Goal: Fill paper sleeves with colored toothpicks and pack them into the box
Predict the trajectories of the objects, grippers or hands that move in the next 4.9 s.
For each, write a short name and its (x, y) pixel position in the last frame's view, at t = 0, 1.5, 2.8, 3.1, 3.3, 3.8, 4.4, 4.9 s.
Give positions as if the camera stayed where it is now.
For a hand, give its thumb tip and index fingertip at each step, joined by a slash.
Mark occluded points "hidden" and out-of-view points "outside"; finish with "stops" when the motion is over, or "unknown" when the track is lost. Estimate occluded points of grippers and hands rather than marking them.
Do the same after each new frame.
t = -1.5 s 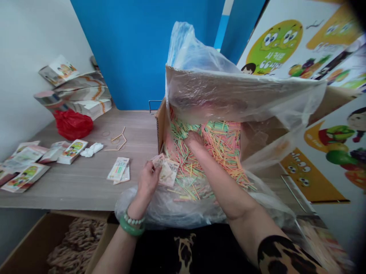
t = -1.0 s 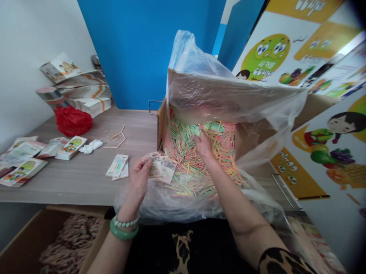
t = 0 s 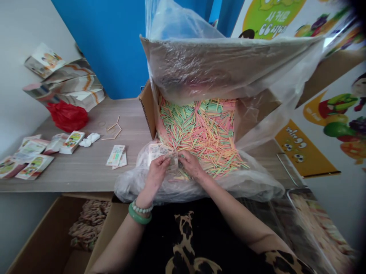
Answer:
small printed sleeve: (172, 161) (166, 159) (118, 156) (113, 163) stops
small printed sleeve: hidden hidden hidden (162, 151) (163, 155) (159, 153) (157, 156) (177, 159)
bunch of green toothpicks: hidden (173, 156) hidden hidden (113, 165) stops
left hand: (172, 159)/(171, 163) (167, 159)/(171, 159) (120, 149)/(119, 150) (125, 151)/(122, 147) (161, 156)/(160, 149) (158, 151)/(159, 147) (156, 153)/(158, 149) (172, 158)/(174, 162)
right hand: (180, 157)/(178, 157) (170, 159)/(166, 153) (167, 156)/(173, 151) (172, 154)/(172, 150) (173, 154)/(165, 154) unknown

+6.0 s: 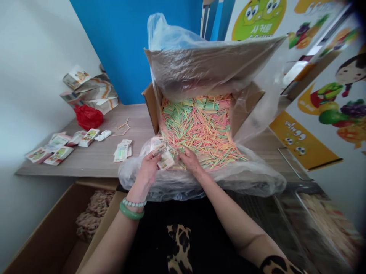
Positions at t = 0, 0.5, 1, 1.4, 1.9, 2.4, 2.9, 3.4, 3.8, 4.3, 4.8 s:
small printed sleeve: (165, 158) (160, 155) (170, 163) (178, 156) (173, 154) (170, 156) (144, 152) (122, 145) (120, 151) stops
bunch of colored toothpicks: (181, 151) (188, 149) (184, 154) (192, 135) (178, 146) (171, 156) hidden hidden hidden hidden hidden
left hand: (165, 153)/(163, 151) (162, 152)/(163, 149) (171, 158)/(168, 162) (175, 158)/(169, 166) (177, 159)/(175, 164) (170, 151)/(172, 152) (144, 148)/(145, 149) (122, 147)/(121, 143) (160, 146)/(158, 148) (162, 149)/(162, 149) (160, 150)/(160, 149)
right hand: (179, 154)/(174, 152) (184, 150)/(182, 151) (182, 156)/(181, 156) (190, 134)/(189, 136) (175, 145)/(174, 149) (176, 154)/(177, 156) (164, 151)/(164, 156) (167, 147)/(167, 145) (164, 150)/(163, 151) (185, 130)/(182, 132) (191, 117)/(190, 118)

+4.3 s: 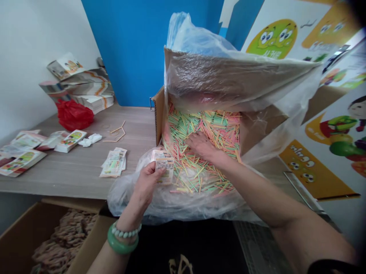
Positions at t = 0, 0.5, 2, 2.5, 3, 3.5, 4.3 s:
small printed sleeve: (164, 168) (162, 170) (171, 182) (179, 178) (177, 181) stops
bunch of colored toothpicks: hidden (202, 125) (182, 172) (186, 162) (185, 164) (184, 167) (178, 170)
left hand: (169, 168)/(167, 167) (166, 170)/(165, 167) (169, 180)/(164, 186) (180, 183)/(169, 189) (180, 185)/(169, 190) (181, 185)/(170, 189) (181, 179)/(181, 182)
right hand: (191, 144)/(187, 145) (200, 130)/(198, 131) (180, 176)/(179, 176) (184, 155)/(183, 157) (187, 154)/(187, 157) (185, 157)/(185, 160) (174, 165)/(175, 167)

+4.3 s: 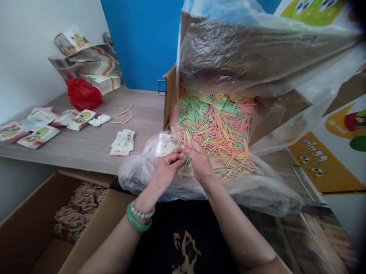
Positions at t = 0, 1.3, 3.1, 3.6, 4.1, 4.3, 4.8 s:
small printed sleeve: (185, 158) (188, 150) (118, 147) stops
small printed sleeve: hidden hidden hidden (155, 133) (186, 158) (189, 162) (173, 155)
left hand: (188, 161)/(187, 164) (189, 145)/(190, 145) (161, 143)/(158, 147) (160, 139)/(158, 133) (184, 158)/(188, 159) (183, 159)/(185, 159) (176, 154)/(174, 155)
right hand: (182, 147)/(183, 149) (187, 156)/(188, 153) unknown

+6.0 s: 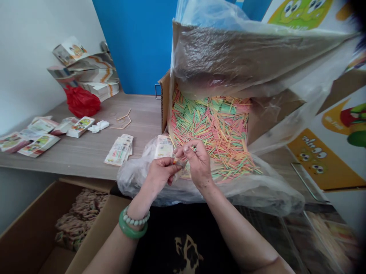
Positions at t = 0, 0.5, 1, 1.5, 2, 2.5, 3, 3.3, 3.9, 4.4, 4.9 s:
small printed sleeve: (180, 162) (181, 161) (174, 157) (172, 159) (153, 166) (123, 144) (128, 144) (126, 144) (122, 146) (123, 149) (123, 149)
left hand: (186, 165)/(178, 170) (185, 164)/(182, 170) (174, 155)/(173, 159) (170, 159)/(173, 162) (149, 160)/(148, 158) (124, 145)/(126, 147) (126, 141)/(130, 141) (130, 147)/(117, 144) (125, 150)/(114, 146) (163, 157)/(163, 154) (163, 148)/(159, 148)
right hand: (186, 147)/(185, 150) (183, 148)/(181, 154) (181, 160)/(181, 161) (169, 168)/(169, 166) (160, 175)/(159, 176) (173, 168)/(170, 169) (172, 170)/(169, 171) (176, 167)/(173, 168) (167, 150)/(173, 147) (179, 147)/(177, 147) (178, 146)/(176, 145)

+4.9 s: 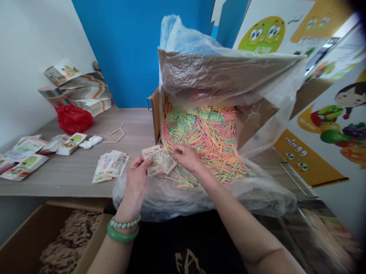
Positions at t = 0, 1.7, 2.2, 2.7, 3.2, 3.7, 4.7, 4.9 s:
small printed sleeve: (157, 155) (176, 169) (160, 168) (160, 174) (165, 165) (170, 169) (174, 166) (177, 162)
bunch of colored toothpicks: hidden hidden (174, 167) (173, 165) (180, 162) (180, 156) (175, 168) (177, 165)
left hand: (157, 160)/(153, 159) (173, 171)/(178, 171) (159, 169)/(157, 163) (162, 170)/(161, 172) (163, 175)/(163, 178) (173, 175)/(165, 184) (174, 162)/(176, 162) (175, 165)/(176, 163)
right hand: (172, 155)/(170, 155) (162, 171)/(159, 171) (170, 170)/(169, 167) (171, 166)/(170, 168) (176, 165)/(175, 164) (183, 143)/(182, 148) (180, 163)/(178, 162) (180, 165)/(184, 169)

